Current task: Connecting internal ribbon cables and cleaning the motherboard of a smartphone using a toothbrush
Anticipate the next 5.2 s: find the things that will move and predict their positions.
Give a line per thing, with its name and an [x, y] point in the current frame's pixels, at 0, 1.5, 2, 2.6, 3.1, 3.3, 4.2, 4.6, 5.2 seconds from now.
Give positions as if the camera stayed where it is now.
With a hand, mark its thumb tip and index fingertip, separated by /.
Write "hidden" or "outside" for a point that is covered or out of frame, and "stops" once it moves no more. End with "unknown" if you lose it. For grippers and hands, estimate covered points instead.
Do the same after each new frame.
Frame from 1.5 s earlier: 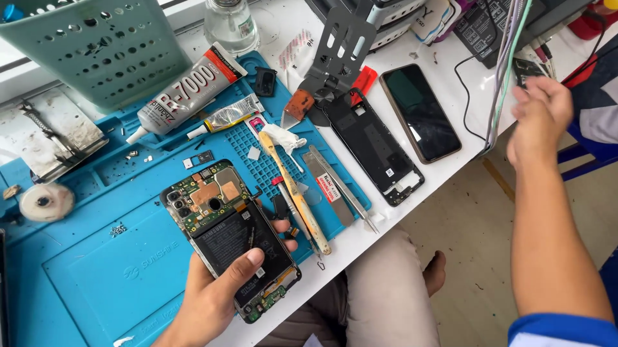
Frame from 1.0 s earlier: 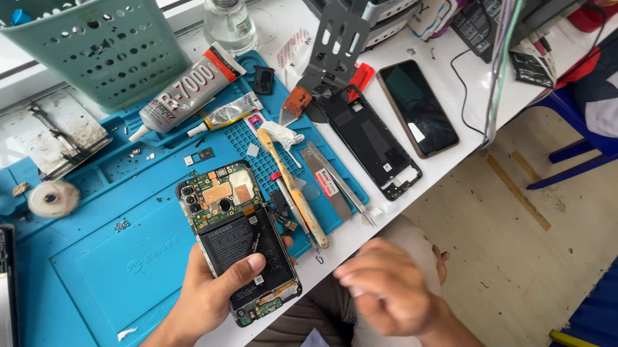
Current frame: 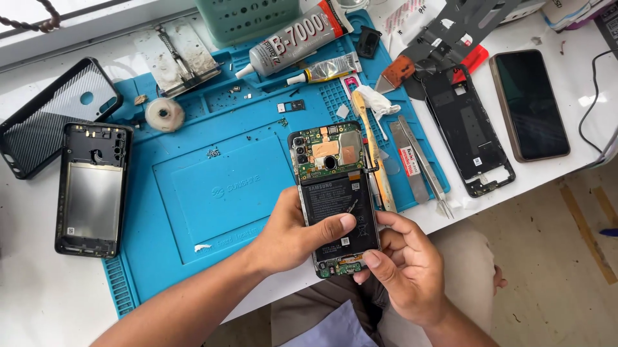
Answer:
opened smartphone with exposed motherboard: [335, 199] [316, 212] [316, 212] [316, 212] [316, 212] stops
left hand: [352, 218]/[354, 203] [329, 188]/[328, 174] [329, 187]/[325, 178] [329, 189]/[324, 182] [330, 189]/[327, 180] [330, 191]/[328, 185] [329, 187]/[333, 177] [329, 195]/[331, 188] [330, 195]/[330, 189]
right hand: [369, 255]/[374, 215] [348, 273]/[359, 233] [349, 272]/[361, 234] [349, 275]/[361, 237] [348, 275]/[361, 238] [348, 277]/[361, 240] [352, 272]/[362, 236] [347, 276]/[357, 243] [345, 276]/[354, 243]

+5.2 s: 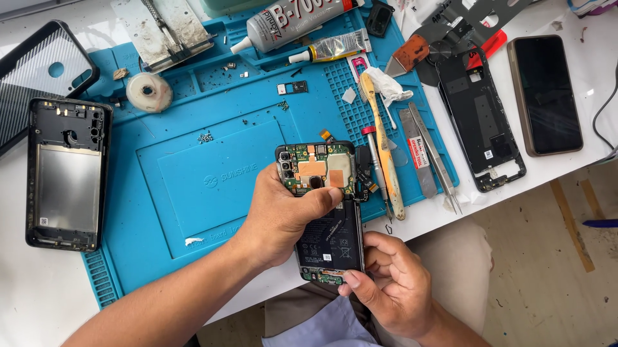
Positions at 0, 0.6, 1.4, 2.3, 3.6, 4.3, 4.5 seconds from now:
opened smartphone with exposed motherboard: [322, 212] [332, 204] [276, 163] [299, 175] [310, 173] stops
black ribbon cable with orange ends: [360, 173] [353, 165] [345, 156] [316, 205] [301, 210] stops
left hand: [337, 189]/[337, 183] [342, 194]/[356, 166] [269, 160]/[325, 141] [268, 165]/[321, 141] [300, 178]/[335, 151] [306, 175]/[335, 151] [304, 173]/[333, 149]
right hand: [349, 275]/[358, 240] [364, 268]/[369, 229] [344, 164]/[361, 169] [323, 215]/[330, 199] [307, 218]/[312, 217] stops

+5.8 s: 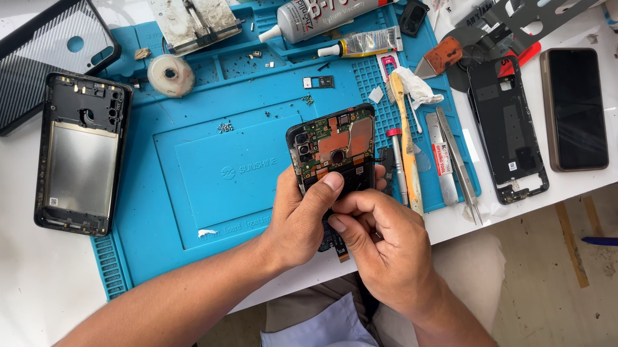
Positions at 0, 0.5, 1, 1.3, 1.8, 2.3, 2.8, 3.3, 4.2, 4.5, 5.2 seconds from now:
opened smartphone with exposed motherboard: [340, 173] [338, 175] [340, 177] [335, 177] [335, 178] [337, 178] [337, 178] [322, 175] [325, 166] stops
black ribbon cable with orange ends: [333, 214] [331, 214] [331, 214] [326, 212] [326, 209] [329, 208] [330, 207] [326, 211] [319, 192] [321, 194] [320, 199]
left hand: [338, 175]/[366, 154] [334, 172]/[366, 152] [331, 170]/[358, 151] [324, 167]/[337, 179] [323, 168]/[306, 195] [322, 168]/[317, 193] [321, 166]/[311, 195] [310, 175]/[301, 198] [308, 146]/[339, 139] [306, 144]/[350, 143] [304, 146]/[335, 138]
right hand: [336, 220]/[338, 212] [336, 219]/[338, 217] [337, 220]/[337, 215] [332, 225]/[336, 214] [332, 229]/[337, 210] [332, 228]/[339, 209] [333, 229]/[338, 211] [338, 229]/[344, 211] [395, 220]/[406, 197] [370, 234]/[383, 192] [339, 236]/[359, 195]

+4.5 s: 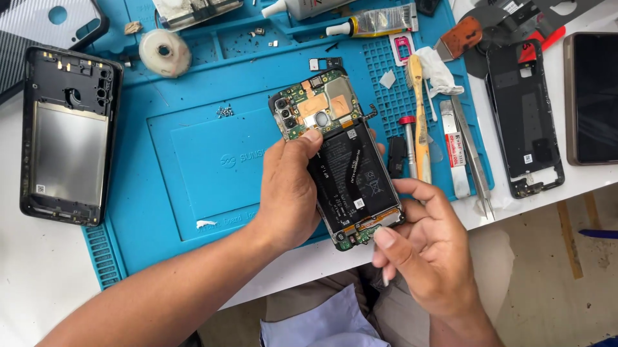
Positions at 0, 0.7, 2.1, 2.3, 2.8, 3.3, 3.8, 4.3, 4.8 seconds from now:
opened smartphone with exposed motherboard: [336, 159] [333, 160] [335, 161] [338, 163] [352, 152] [330, 163] [340, 161] stops
black ribbon cable with orange ends: [330, 188] [329, 193] [332, 196] [336, 198] [348, 187] [324, 192] [330, 185] stops
left hand: [316, 134]/[363, 134] [315, 137]/[348, 127] [316, 139]/[343, 132] [321, 144]/[345, 140] [390, 201]/[401, 153] [376, 205]/[380, 160] [362, 196]/[384, 153] stops
right hand: [382, 232]/[395, 186] [349, 233]/[369, 189] [351, 240]/[376, 194] [354, 242]/[379, 194] [379, 233]/[393, 182] [355, 248]/[370, 185] [349, 242]/[371, 197] [351, 240]/[373, 185] [346, 243]/[370, 194]

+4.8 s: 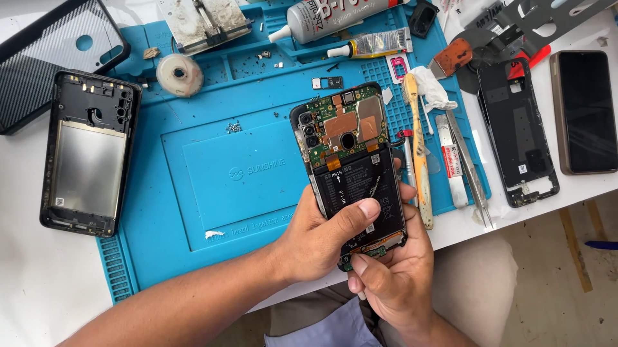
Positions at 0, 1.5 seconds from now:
left hand: [373, 203]/[393, 164] [393, 217]/[398, 169]

